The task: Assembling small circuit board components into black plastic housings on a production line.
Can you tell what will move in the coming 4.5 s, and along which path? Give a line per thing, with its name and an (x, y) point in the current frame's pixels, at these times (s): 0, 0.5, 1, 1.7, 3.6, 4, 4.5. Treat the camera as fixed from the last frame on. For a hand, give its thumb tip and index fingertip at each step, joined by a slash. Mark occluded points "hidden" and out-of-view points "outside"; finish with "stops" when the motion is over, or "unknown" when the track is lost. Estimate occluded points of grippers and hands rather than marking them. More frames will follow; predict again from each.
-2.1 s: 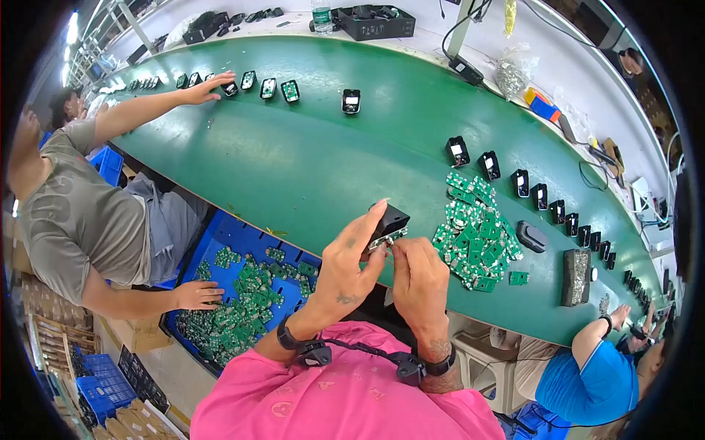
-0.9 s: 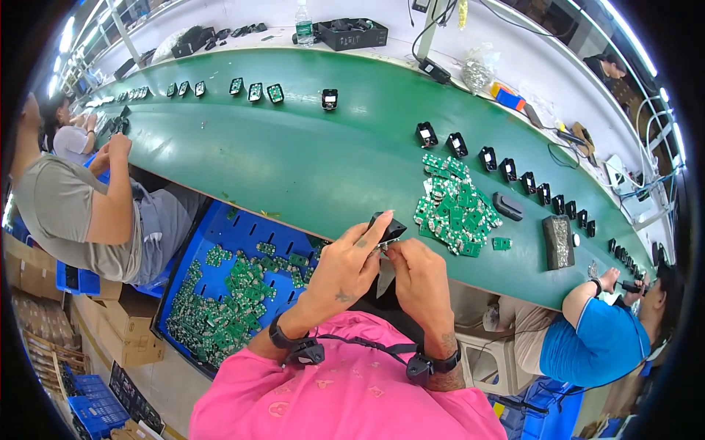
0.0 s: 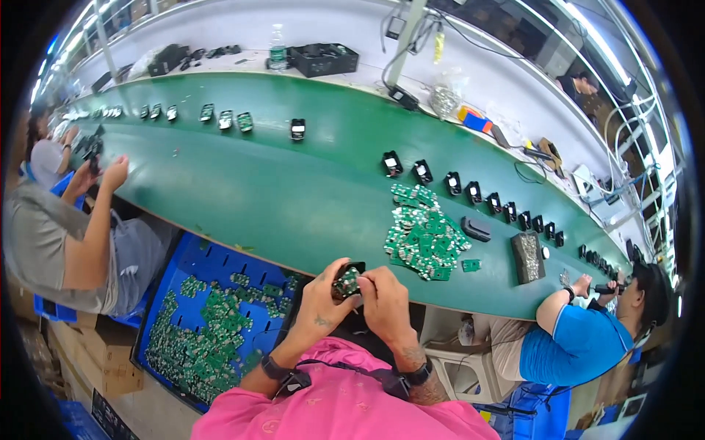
black plastic housing: (348, 278) (373, 245) (386, 226) (383, 219) (372, 221) (346, 185) (299, 129)
green circuit board: (347, 284) (378, 260) (386, 240) (383, 226) (372, 220) (345, 185) (299, 128)
left hand: (356, 294)/(345, 258) (372, 274)/(365, 237) (369, 257)/(380, 227) (367, 248)/(374, 220) (363, 218)/(360, 233) (344, 211)/(349, 175) (274, 147)/(281, 114)
right hand: (361, 280)/(365, 281) (383, 261)/(384, 273) (386, 249)/(387, 259) (384, 237)/(385, 243) (373, 226)/(363, 230) (357, 225)/(360, 219) (370, 260)/(373, 251)

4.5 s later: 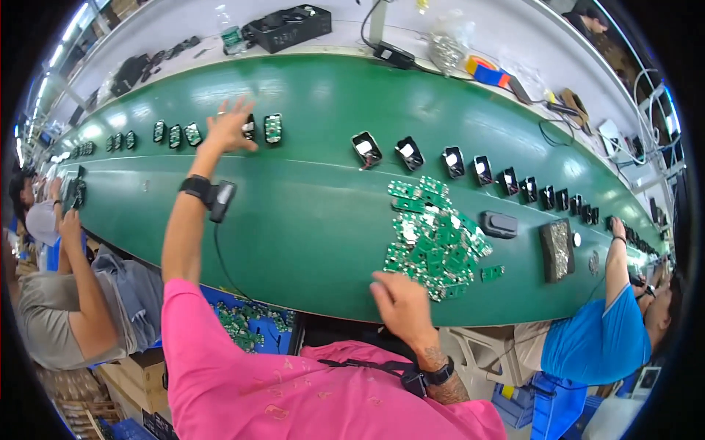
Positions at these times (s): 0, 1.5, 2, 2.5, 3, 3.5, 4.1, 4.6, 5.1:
black plastic housing: (249, 126) (249, 126) (249, 126) (338, 232) (345, 251) (360, 256) (370, 260) (366, 273) (360, 281)
green circuit board: hidden (324, 222) (339, 230) (340, 238) (339, 259) (366, 267) (370, 271) (376, 273) (368, 278)
left hand: (251, 149)/(252, 107) (297, 246)/(306, 240) (306, 249)/(304, 233) (333, 243)/(336, 215) (342, 263)/(332, 230) (356, 275)/(342, 237) (363, 278)/(359, 242) (365, 283)/(366, 252) (373, 300)/(362, 250)
right hand: (374, 288)/(377, 276) (338, 214)/(349, 232) (349, 229)/(361, 240) (354, 234)/(358, 239) (350, 260)/(352, 257) (382, 273)/(384, 272) (382, 277)/(383, 275) (379, 280)/(380, 278) (380, 273)/(386, 276)

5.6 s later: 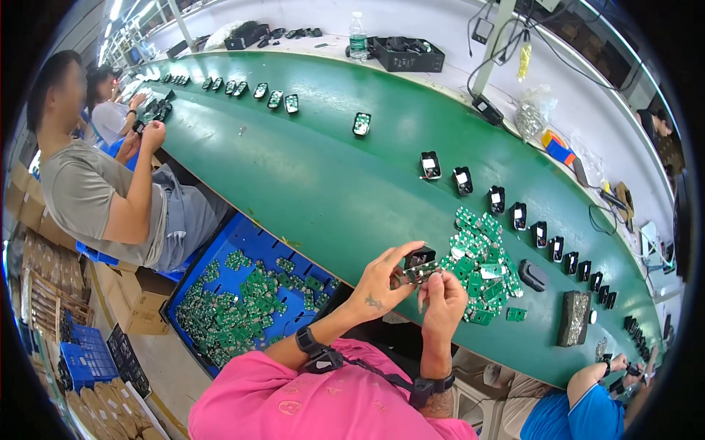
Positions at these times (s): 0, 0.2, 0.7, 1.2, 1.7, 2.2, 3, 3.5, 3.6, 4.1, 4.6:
black plastic housing: (419, 261) (420, 272) (427, 264) (422, 267) (418, 266) (417, 264) (414, 262) (409, 251) (407, 249) (385, 165) (365, 126)
green circuit board: (422, 272) (424, 287) (424, 280) (421, 275) (417, 270) (418, 263) (415, 260) (409, 250) (407, 248) (385, 165) (365, 125)
left hand: (414, 285)/(419, 244) (415, 288)/(424, 251) (410, 276)/(428, 244) (408, 279)/(421, 248) (405, 276)/(416, 246) (404, 265)/(410, 243) (406, 259)/(412, 241) (406, 249)/(412, 240) (402, 246)/(409, 235) (380, 183)/(389, 150) (397, 170)/(395, 128)
right hand: (433, 273)/(425, 278) (436, 275)/(429, 288) (432, 269)/(429, 278) (430, 264)/(431, 275) (427, 260)/(432, 272) (422, 262)/(428, 247) (420, 259)/(421, 244) (414, 247)/(403, 239) (412, 245)/(405, 234) (400, 250)/(413, 238) (417, 251)/(423, 248)

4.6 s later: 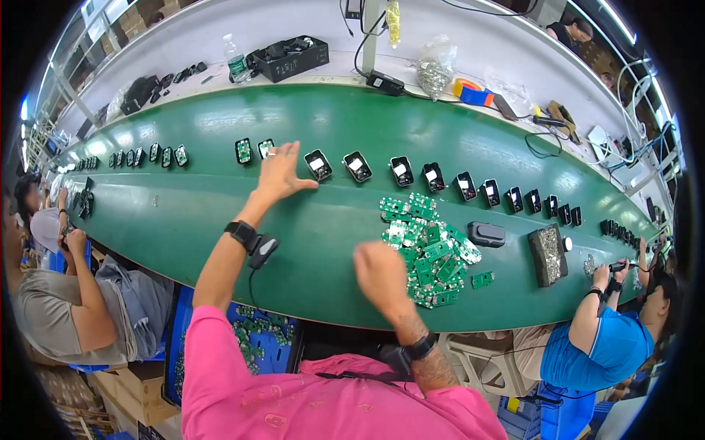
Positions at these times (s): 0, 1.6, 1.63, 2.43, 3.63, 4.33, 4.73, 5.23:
black plastic housing: (318, 165) (318, 165) (318, 165) (318, 165) (337, 252) (335, 260) (327, 260) (337, 268)
green circuit board: hidden (343, 277) (338, 275) (334, 250) (334, 261) (338, 274) (341, 269) (350, 277)
left hand: (311, 182)/(295, 141) (296, 269)/(292, 257) (294, 273)/(291, 262) (304, 273)/(295, 246) (345, 266)/(340, 235) (348, 277)/(336, 245) (339, 280)/(325, 246) (342, 288)/(343, 253)
right hand: (356, 258)/(361, 253) (355, 281)/(359, 281) (347, 280)/(352, 280) (342, 252)/(348, 256) (342, 256)/(345, 248) (347, 265)/(350, 263) (353, 278)/(356, 275) (361, 284)/(364, 284)

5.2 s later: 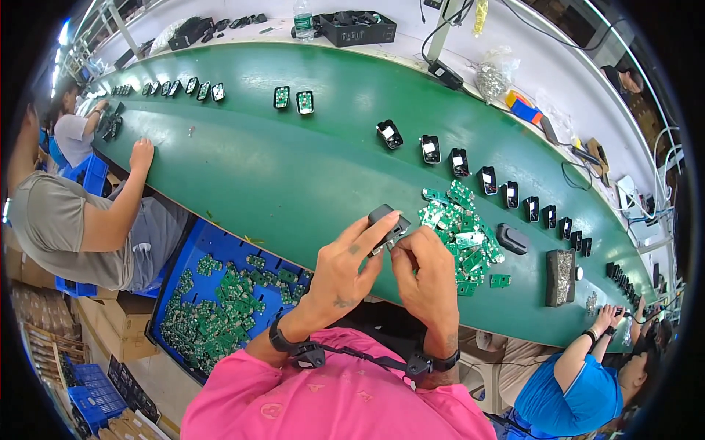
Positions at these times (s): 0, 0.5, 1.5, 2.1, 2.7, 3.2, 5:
black plastic housing: (388, 222) (391, 225) (388, 227) (408, 252) (415, 254) (414, 253) (408, 254)
green circuit board: (389, 239) (394, 242) (392, 238) (414, 260) (417, 267) (417, 264) (405, 254)
left hand: (377, 248)/(390, 212) (385, 252)/(391, 209) (384, 252)/(387, 207) (402, 275)/(409, 226) (395, 261)/(410, 217) (396, 268)/(415, 227) (389, 252)/(400, 226)
right hand: (397, 249)/(400, 249) (401, 250)/(405, 250) (407, 248)/(410, 246) (430, 252)/(424, 259) (426, 259)/(421, 267) (423, 252)/(420, 262) (408, 244)/(409, 222)

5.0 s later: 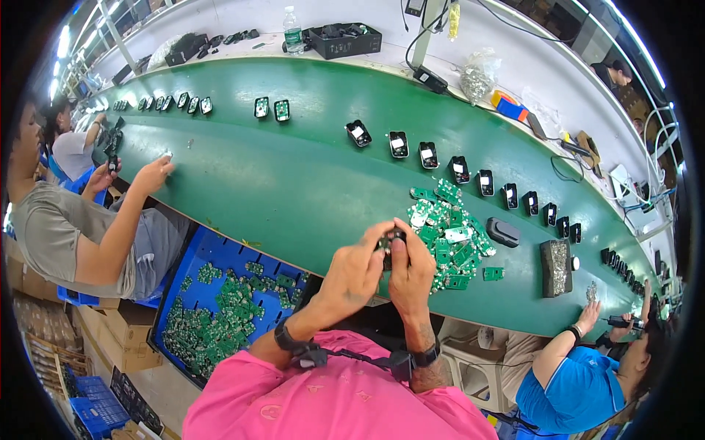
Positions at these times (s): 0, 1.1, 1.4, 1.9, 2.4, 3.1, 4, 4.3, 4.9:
black plastic housing: (393, 244) (371, 209) (365, 210) (306, 113) stops
green circuit board: (390, 244) (371, 205) (365, 210) (306, 112) stops
black plastic housing: (358, 133) (358, 133) (358, 133) (358, 133) (350, 127) (368, 210) (368, 210) (370, 210) (372, 218)
left hand: (378, 247)/(388, 222) (366, 225)/(373, 204) (366, 236)/(375, 199) (312, 124)/(301, 99) (353, 149)/(341, 118) (371, 250)/(367, 226) (333, 228)/(336, 219) (366, 223)/(363, 196) (369, 229)/(372, 200)
right hand: (396, 239)/(397, 218) (394, 209)/(375, 213) (385, 212)/(376, 207) (354, 248)/(359, 243) (354, 247)/(357, 243) (403, 226)/(415, 218) (382, 211)/(390, 227) (382, 214)/(387, 228) (374, 225)/(375, 219)

